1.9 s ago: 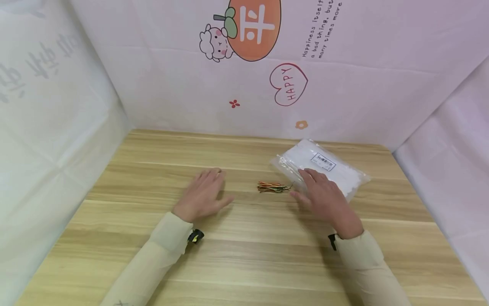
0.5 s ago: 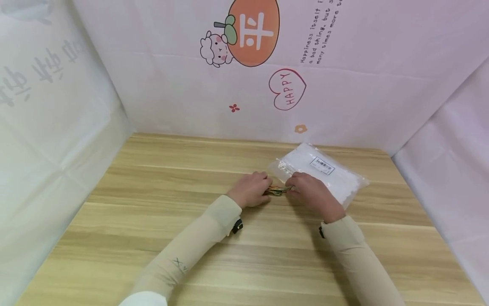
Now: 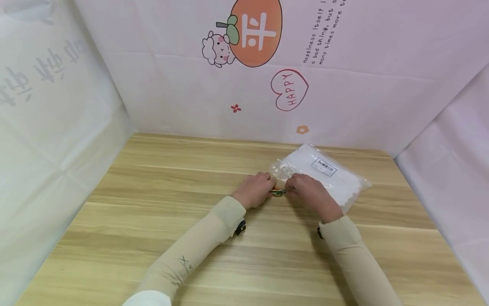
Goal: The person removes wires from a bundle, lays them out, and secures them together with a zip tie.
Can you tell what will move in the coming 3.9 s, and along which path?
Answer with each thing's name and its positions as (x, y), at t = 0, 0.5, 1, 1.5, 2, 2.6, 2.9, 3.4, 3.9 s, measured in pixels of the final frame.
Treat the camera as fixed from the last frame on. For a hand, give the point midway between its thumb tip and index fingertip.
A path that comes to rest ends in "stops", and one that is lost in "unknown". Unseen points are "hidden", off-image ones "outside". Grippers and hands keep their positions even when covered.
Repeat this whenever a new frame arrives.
bundle of colored wires: (277, 192) (274, 191) (274, 191) (270, 191) (265, 192) (259, 198) stops
left hand: (277, 191) (273, 187) (272, 191) (270, 194) (265, 197) (259, 202) (256, 202) (255, 201) (259, 203)
right hand: (292, 195) (289, 190) (288, 192) (280, 191) (273, 192) (271, 195) (274, 196) (265, 197) (267, 195)

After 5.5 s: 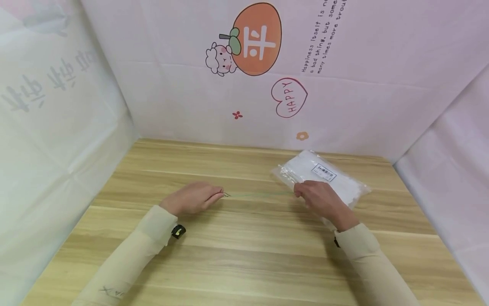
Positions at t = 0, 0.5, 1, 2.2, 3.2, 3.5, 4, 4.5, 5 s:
bundle of colored wires: (224, 194) (214, 192) (205, 189) (207, 201) (206, 194) (202, 186) (196, 187) stops
thin green wire: (260, 195) (258, 195) (256, 194) (255, 206) (255, 195) (252, 192) (251, 193) (248, 199) (245, 200)
left hand: (225, 199) (216, 197) (209, 195) (213, 207) (206, 199) (203, 191) stops
right hand: (307, 196) (315, 195) (317, 195) (318, 200) (318, 201) (317, 203) (313, 204) (307, 204) (304, 202)

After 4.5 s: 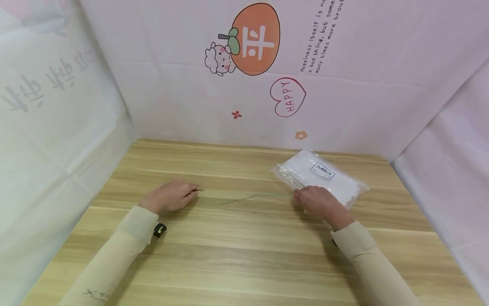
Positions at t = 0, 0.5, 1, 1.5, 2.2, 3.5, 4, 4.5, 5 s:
bundle of colored wires: (196, 190) (196, 188) (216, 189) (231, 194) (247, 198) (227, 197) (208, 196) (200, 193) (199, 193)
left hand: (201, 196) (201, 193) (221, 195) (235, 199) (248, 204) (229, 201) (208, 200) (206, 193) (199, 197)
right hand: (306, 203) (303, 200) (288, 197) (274, 198) (262, 200) (279, 192) (297, 191) (307, 190) (308, 190)

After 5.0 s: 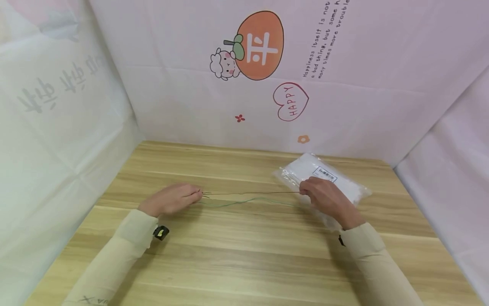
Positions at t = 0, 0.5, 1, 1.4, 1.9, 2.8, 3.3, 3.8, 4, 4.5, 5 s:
bundle of colored wires: (202, 195) (196, 194) (205, 194) (209, 204) (212, 213) (198, 194) (196, 192) (197, 191) (196, 190) (209, 190) (232, 194)
left hand: (203, 198) (194, 195) (206, 199) (211, 210) (213, 216) (203, 198) (201, 196) (201, 196) (201, 195) (212, 195) (235, 199)
right hand: (310, 193) (316, 192) (311, 197) (307, 202) (307, 203) (312, 204) (312, 205) (305, 207) (305, 208) (299, 204) (283, 203)

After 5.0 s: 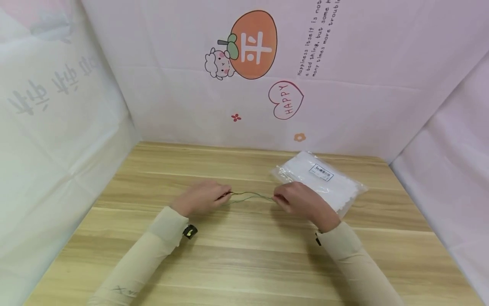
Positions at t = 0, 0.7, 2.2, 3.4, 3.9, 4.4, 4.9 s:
bundle of colored wires: (228, 193) (252, 199) (226, 195) (206, 190) (198, 190) (190, 189) (189, 190)
left hand: (232, 198) (254, 205) (230, 199) (213, 197) (207, 197) (199, 197) (198, 197)
right hand: (280, 201) (264, 204) (280, 201) (296, 198) (302, 195) (305, 195) (308, 196)

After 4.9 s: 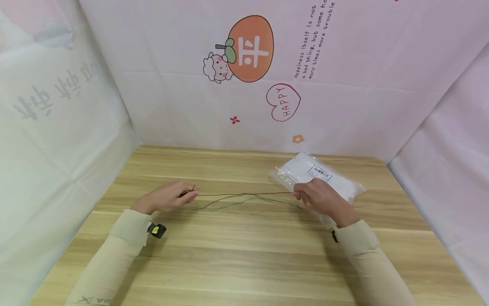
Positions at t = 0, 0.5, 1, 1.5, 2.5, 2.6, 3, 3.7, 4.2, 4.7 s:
bundle of colored wires: (188, 191) (189, 192) (190, 194) (191, 195) (186, 196) (186, 196) (187, 194) (186, 191) (191, 193) (211, 194)
left hand: (197, 199) (198, 199) (197, 200) (197, 200) (192, 200) (192, 200) (193, 199) (191, 196) (197, 197) (216, 198)
right hand: (306, 196) (308, 201) (310, 203) (306, 202) (302, 201) (301, 200) (300, 200) (297, 202) (296, 203) (285, 202)

